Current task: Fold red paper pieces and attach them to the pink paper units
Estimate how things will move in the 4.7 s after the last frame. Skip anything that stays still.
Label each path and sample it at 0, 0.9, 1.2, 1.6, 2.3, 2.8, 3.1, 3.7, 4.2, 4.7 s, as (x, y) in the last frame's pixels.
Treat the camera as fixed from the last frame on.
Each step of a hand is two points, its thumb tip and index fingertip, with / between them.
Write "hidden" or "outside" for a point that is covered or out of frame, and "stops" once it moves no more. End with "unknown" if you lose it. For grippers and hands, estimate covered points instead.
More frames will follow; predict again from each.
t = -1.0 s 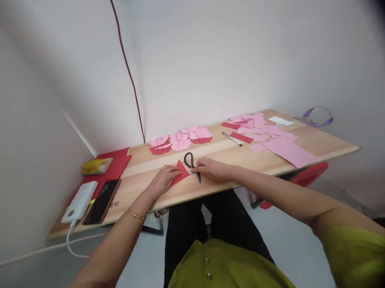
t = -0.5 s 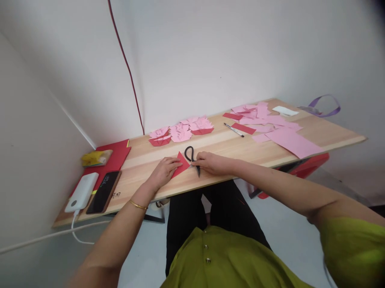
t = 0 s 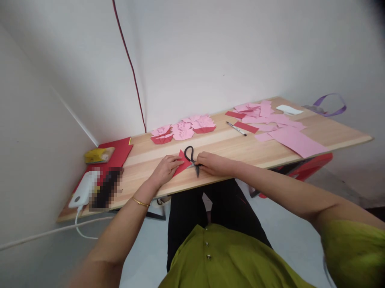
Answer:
black-handled scissors: (194, 162) (191, 162) (189, 163) (187, 164) (183, 168) (183, 169) (188, 172) (251, 128) (259, 131) (259, 131)
left hand: (178, 165)/(186, 163) (176, 167)/(180, 167) (177, 168)/(180, 166) (176, 168)/(180, 166) (175, 169)/(174, 169) (175, 168)/(174, 169) (175, 168)/(175, 168) (176, 169)/(178, 164) (174, 165)/(175, 162) (175, 150)/(175, 152)
right hand: (200, 167)/(196, 168) (198, 167)/(194, 168) (196, 169)/(191, 170) (195, 170)/(191, 172) (189, 175)/(188, 175) (187, 178)/(187, 178) (196, 179)/(191, 178) (251, 134)/(248, 131) (218, 140)/(215, 137) (206, 128)/(203, 129)

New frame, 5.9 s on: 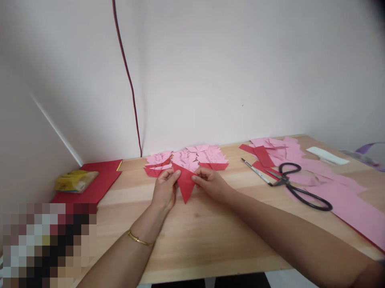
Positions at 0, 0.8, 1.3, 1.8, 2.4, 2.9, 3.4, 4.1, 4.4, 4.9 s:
folded red paper triangle: (186, 182) (188, 181) (186, 182) (190, 179) (193, 176) (193, 180) (194, 180) stops
left hand: (181, 172)/(178, 172) (185, 177)/(188, 175) (188, 178)/(189, 179) (192, 185)/(190, 177) (188, 178)/(184, 180) (189, 179)/(184, 173) (188, 178)/(184, 175) (189, 180)/(186, 181) (190, 182)/(186, 184) (188, 181)/(183, 183)
right hand: (192, 177)/(196, 182) (196, 177)/(194, 175) (200, 179)/(196, 185) (196, 177)/(192, 177) (198, 171)/(201, 177) (197, 174)/(197, 178) (197, 174)/(196, 178) (195, 180)/(193, 178) (196, 180)/(197, 181) (200, 175)/(198, 181)

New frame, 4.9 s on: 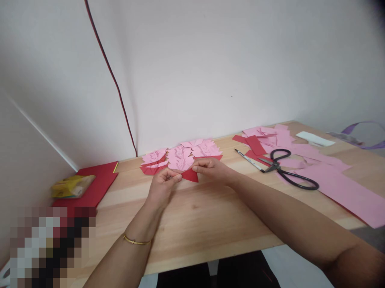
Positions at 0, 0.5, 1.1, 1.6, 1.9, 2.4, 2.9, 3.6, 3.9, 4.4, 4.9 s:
folded red paper triangle: (190, 175) (191, 174) (191, 181) (189, 184) (186, 181) (182, 179) (191, 178) (185, 170) (182, 170) (185, 172) (182, 171)
left hand: (183, 176)/(178, 178) (183, 175)/(179, 177) (187, 178)/(186, 182) (187, 177)/(188, 182) (184, 174)/(183, 178) (177, 171)/(175, 176) (186, 175)/(185, 180) (189, 178)/(189, 174) (189, 178)/(188, 175) (184, 173)/(181, 174) (172, 166)/(172, 168)
right hand: (194, 169)/(193, 174) (193, 168)/(195, 172) (191, 177)/(191, 179) (190, 179)/(194, 183) (190, 176)/(200, 180) (198, 173)/(205, 178) (192, 167)/(197, 172) (192, 175)/(195, 174) (192, 167)/(194, 174) (190, 178)/(190, 178) (190, 169)/(189, 178)

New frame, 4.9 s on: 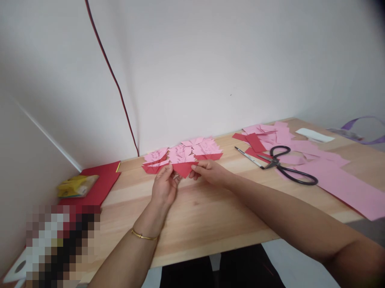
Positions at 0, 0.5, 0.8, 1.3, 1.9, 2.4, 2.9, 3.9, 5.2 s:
folded red paper triangle: (183, 169) (182, 169) (181, 167) (186, 167) (192, 175) (187, 169) (185, 169) (187, 170) (191, 170)
left hand: (173, 164)/(174, 166) (186, 171)/(184, 168) (179, 168)/(178, 168) (184, 172)/(183, 168) (188, 175)/(187, 168) (189, 175)/(185, 176) (190, 175)/(187, 174) (178, 168)/(175, 171) (185, 174)/(184, 174)
right hand: (191, 166)/(190, 176) (192, 167)/(193, 169) (194, 164)/(193, 169) (195, 158)/(191, 158) (193, 173)/(199, 175) (192, 171)/(196, 171) (189, 171)/(191, 176) (192, 174)/(191, 175) (191, 173)/(191, 166)

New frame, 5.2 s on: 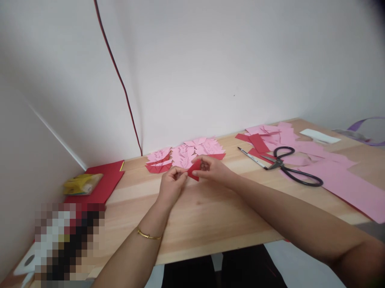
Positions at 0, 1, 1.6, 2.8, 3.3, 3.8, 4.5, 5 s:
left hand: (188, 174)/(187, 174) (182, 172)/(184, 176) (187, 173)/(190, 174) (189, 172)/(188, 171) (186, 171)/(183, 165) (185, 170)/(184, 170) (187, 172)/(187, 175) (184, 172)/(185, 178)
right hand: (194, 172)/(194, 166) (213, 152)/(210, 153) (195, 172)/(194, 173) (198, 161)/(200, 163) (193, 171)/(200, 173) (196, 169)/(193, 163) (203, 171)/(200, 172) (206, 170)/(204, 171)

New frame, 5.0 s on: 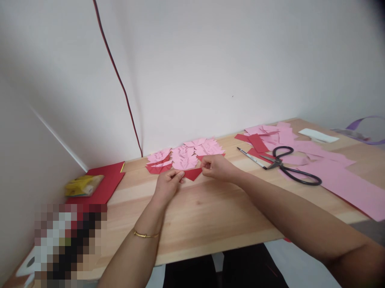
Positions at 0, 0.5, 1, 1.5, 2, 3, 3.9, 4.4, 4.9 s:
folded red paper triangle: (192, 174) (192, 176) (192, 176) (185, 175) (190, 175) (189, 173) (187, 174) (185, 173) (187, 168)
left hand: (184, 172)/(185, 178) (184, 172)/(180, 178) (178, 168)/(179, 175) (193, 177)/(200, 175) (182, 178)/(185, 180) (185, 171)/(183, 172) (181, 170)/(178, 174) (171, 164)/(176, 170) (185, 172)/(182, 175)
right hand: (206, 171)/(204, 171) (206, 172)/(204, 173) (207, 171)/(207, 173) (198, 177)/(199, 179) (203, 173)/(202, 174) (201, 171)/(195, 163) (203, 173)/(205, 177) (201, 173)/(205, 176) (195, 179)/(204, 180)

